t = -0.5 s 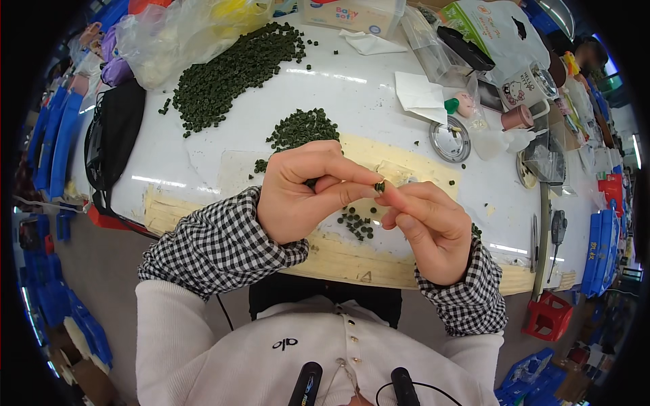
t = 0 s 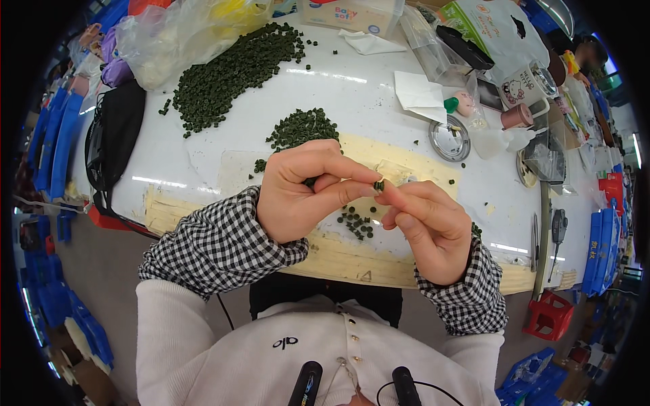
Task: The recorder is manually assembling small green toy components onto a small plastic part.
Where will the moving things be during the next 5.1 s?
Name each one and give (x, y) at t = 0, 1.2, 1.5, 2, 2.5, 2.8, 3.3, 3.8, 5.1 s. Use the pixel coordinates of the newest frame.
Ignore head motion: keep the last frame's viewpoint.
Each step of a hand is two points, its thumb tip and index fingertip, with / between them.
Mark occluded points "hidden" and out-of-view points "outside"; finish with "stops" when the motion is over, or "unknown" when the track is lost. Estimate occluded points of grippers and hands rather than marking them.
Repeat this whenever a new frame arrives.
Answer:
small dark green plastic toy part: (379, 186) (380, 180) (376, 176) (366, 175) (371, 171) (375, 172) (376, 175) (375, 175) (368, 172)
right hand: (396, 220)/(381, 190) (398, 215)/(383, 182) (389, 219)/(378, 179) (372, 228)/(364, 183) (374, 225)/(369, 180) (386, 218)/(378, 176) (393, 210)/(381, 173) (392, 213)/(383, 173) (375, 220)/(370, 178)

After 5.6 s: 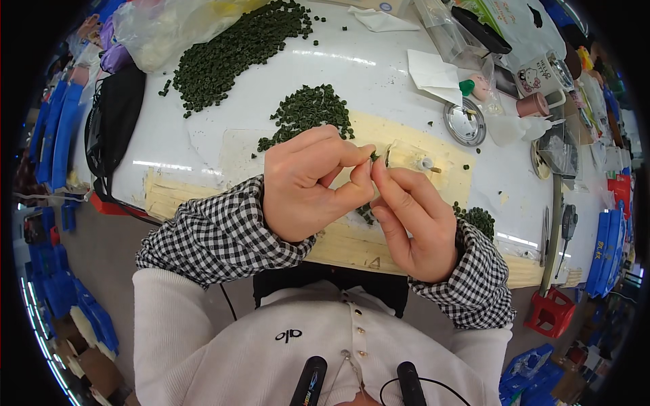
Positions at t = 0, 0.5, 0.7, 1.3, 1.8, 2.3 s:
small dark green plastic toy part: (375, 156) (372, 188) (366, 195) hidden hidden hidden
left hand: (362, 168)/(363, 159) (359, 192)/(361, 184) (355, 199)/(358, 190) (313, 91)/(325, 84) (337, 103)/(360, 109) (354, 127)/(379, 129)
right hand: (379, 210)/(375, 163) (465, 190)/(467, 178) (457, 215)/(461, 211) (452, 225)/(449, 208) (454, 218)/(459, 214) (414, 182)/(414, 163)

